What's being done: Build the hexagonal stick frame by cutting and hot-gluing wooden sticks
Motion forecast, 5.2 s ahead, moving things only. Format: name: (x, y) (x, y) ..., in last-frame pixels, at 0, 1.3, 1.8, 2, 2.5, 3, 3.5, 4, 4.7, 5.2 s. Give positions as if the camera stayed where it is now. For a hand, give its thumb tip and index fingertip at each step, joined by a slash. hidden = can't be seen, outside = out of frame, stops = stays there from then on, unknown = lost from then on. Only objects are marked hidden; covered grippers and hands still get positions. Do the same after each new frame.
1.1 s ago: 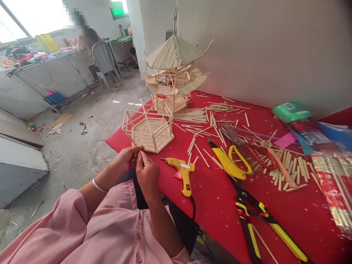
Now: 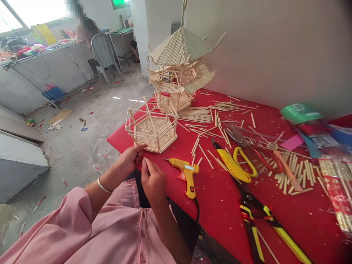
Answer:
yellow hot glue gun: (186, 170) (177, 161) (153, 149) (152, 148) (145, 145) stops
right hand: (146, 163)/(143, 157) (167, 172)/(176, 168) (146, 154)/(157, 153) (146, 153)/(156, 152) (145, 151)/(151, 149) (147, 153)/(151, 151) stops

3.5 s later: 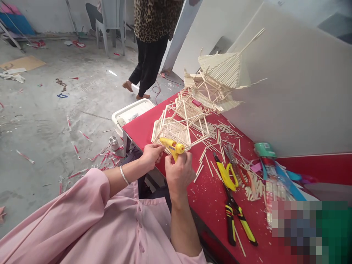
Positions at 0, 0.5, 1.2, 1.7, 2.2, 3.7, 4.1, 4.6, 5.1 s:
yellow hot glue gun: (174, 147) (172, 147) (172, 147) (172, 147) (172, 148) (186, 171) (186, 172) (194, 174) (199, 179)
right hand: (174, 155)/(176, 152) (173, 156)/(175, 151) (174, 156)/(175, 152) (174, 156)/(176, 151) (174, 156)/(176, 152) (188, 178)/(191, 167) (188, 177)/(190, 170) (188, 177)/(204, 178) (178, 168)/(178, 164)

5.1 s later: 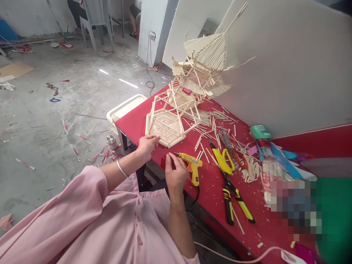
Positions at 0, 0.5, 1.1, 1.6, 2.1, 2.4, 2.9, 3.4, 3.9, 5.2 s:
short wooden stick: (158, 137) (164, 142) stops
right hand: (173, 157)/(173, 154) (174, 145)/(174, 138) (174, 140)/(173, 137) stops

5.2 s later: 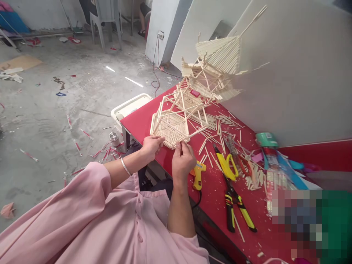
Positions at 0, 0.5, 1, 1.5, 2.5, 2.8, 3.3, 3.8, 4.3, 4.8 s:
short wooden stick: (168, 144) (168, 143) (168, 143) (165, 144) (161, 137) stops
left hand: (164, 137)/(162, 142) (165, 137)/(162, 142) (168, 137)/(162, 142) (163, 137)/(159, 143) (156, 131)/(157, 133) (158, 132)/(157, 136) stops
right hand: (179, 142)/(179, 139) (179, 142)/(179, 139) (178, 142)/(179, 140) (169, 152)/(167, 150) (164, 143)/(166, 138) (165, 142)/(165, 138) stops

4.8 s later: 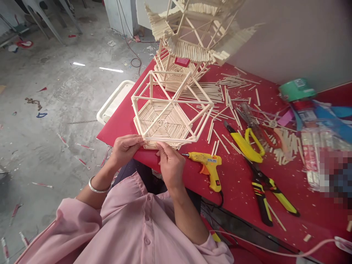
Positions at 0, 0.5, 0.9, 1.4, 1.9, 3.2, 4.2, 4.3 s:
short wooden stick: (151, 145) (151, 145) (151, 145) (151, 148) (158, 151) (152, 150) stops
left hand: (144, 141)/(148, 144) (144, 142)/(148, 144) (144, 142)/(148, 144) (141, 139)/(144, 137) (120, 152)/(124, 157) (146, 148)/(143, 136) (147, 143)/(144, 136) (147, 143)/(144, 136)
right hand: (159, 146)/(155, 141) (159, 146)/(155, 142) (159, 146)/(155, 141) (156, 150)/(157, 141) (155, 164)/(152, 159) (154, 162)/(154, 147) stops

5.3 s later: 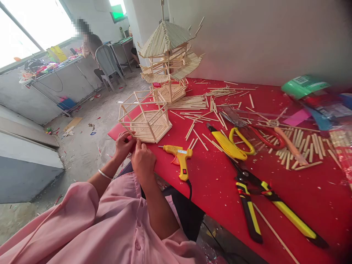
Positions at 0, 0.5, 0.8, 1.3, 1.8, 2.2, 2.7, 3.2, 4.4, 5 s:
short wooden stick: (190, 131) (190, 131) (190, 131) (190, 131) (191, 128) (188, 131) (155, 136) (135, 144) stops
right hand: (136, 150)/(139, 138) (138, 149)/(139, 140) (138, 148)/(137, 144) (191, 131)/(189, 132) (194, 134)/(194, 133) (192, 129)/(194, 130) (152, 146)/(155, 149) (140, 148)/(140, 148) (139, 152)/(141, 156) (138, 153)/(139, 156)

